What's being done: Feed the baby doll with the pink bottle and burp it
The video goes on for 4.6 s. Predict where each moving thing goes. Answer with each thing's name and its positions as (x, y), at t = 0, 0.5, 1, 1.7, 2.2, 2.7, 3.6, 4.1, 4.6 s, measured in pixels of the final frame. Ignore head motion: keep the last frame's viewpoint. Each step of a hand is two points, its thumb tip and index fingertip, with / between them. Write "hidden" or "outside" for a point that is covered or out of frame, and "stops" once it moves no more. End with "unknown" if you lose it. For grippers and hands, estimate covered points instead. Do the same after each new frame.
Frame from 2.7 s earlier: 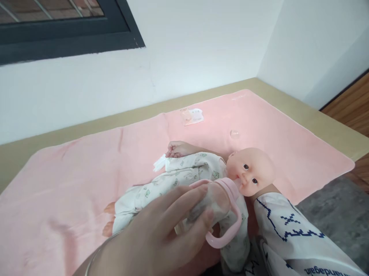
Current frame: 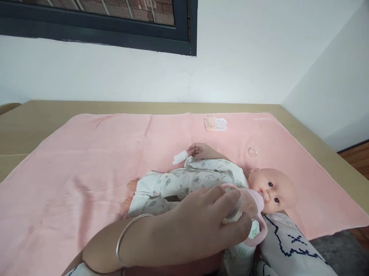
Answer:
left hand: (223, 212)/(239, 218) (228, 213)/(243, 218) (228, 214)/(245, 219) (227, 215)/(245, 218) (228, 214)/(245, 217) (228, 214)/(244, 217) (226, 215)/(248, 216) (226, 216)/(251, 215) (227, 216)/(251, 215)

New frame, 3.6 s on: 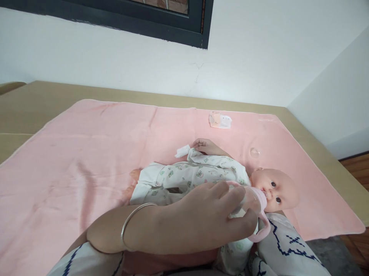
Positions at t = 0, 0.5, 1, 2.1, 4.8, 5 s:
baby doll in white pajamas: (209, 173) (209, 174) (209, 173) (207, 173) (217, 179) (215, 177)
left hand: (228, 210)/(251, 213) (228, 211)/(253, 212) (229, 211)/(253, 212) (230, 208)/(249, 214) (255, 226)/(262, 212) (241, 219)/(250, 215)
right hand: (240, 185)/(223, 174) (237, 185)/(226, 183) (233, 187)/(226, 184) (225, 195)/(231, 186) (195, 150)/(196, 147) (195, 149)/(195, 147)

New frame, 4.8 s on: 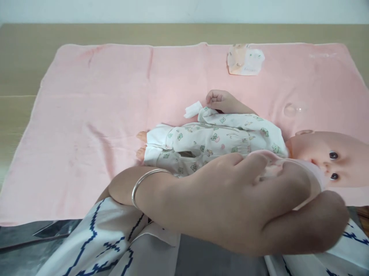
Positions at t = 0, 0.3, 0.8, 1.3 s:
pink baby bottle with handles: (291, 178) (295, 183) (292, 185) (288, 186)
left hand: (300, 214)/(315, 197) (276, 201)/(292, 199) (273, 194)/(291, 198) (263, 187)/(285, 197)

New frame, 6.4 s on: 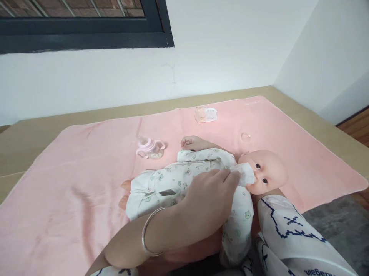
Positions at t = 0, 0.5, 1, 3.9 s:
baby doll in white pajamas: hidden hidden (199, 173) (203, 186)
small white wipe: (244, 174) (252, 178) (252, 176) (164, 159)
left hand: (221, 186)/(232, 180) (233, 185)/(244, 181) (232, 185)/(243, 182) (229, 175)/(232, 163)

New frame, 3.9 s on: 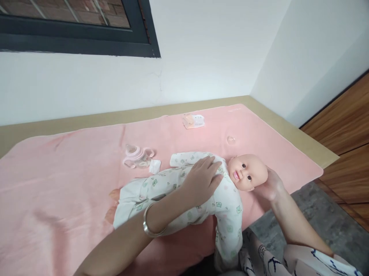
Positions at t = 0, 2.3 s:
pink baby bottle with handles: (138, 157) (221, 136)
left hand: (220, 176)/(222, 164) (181, 212)/(196, 205)
right hand: (250, 162)/(238, 162) (222, 135)/(222, 131)

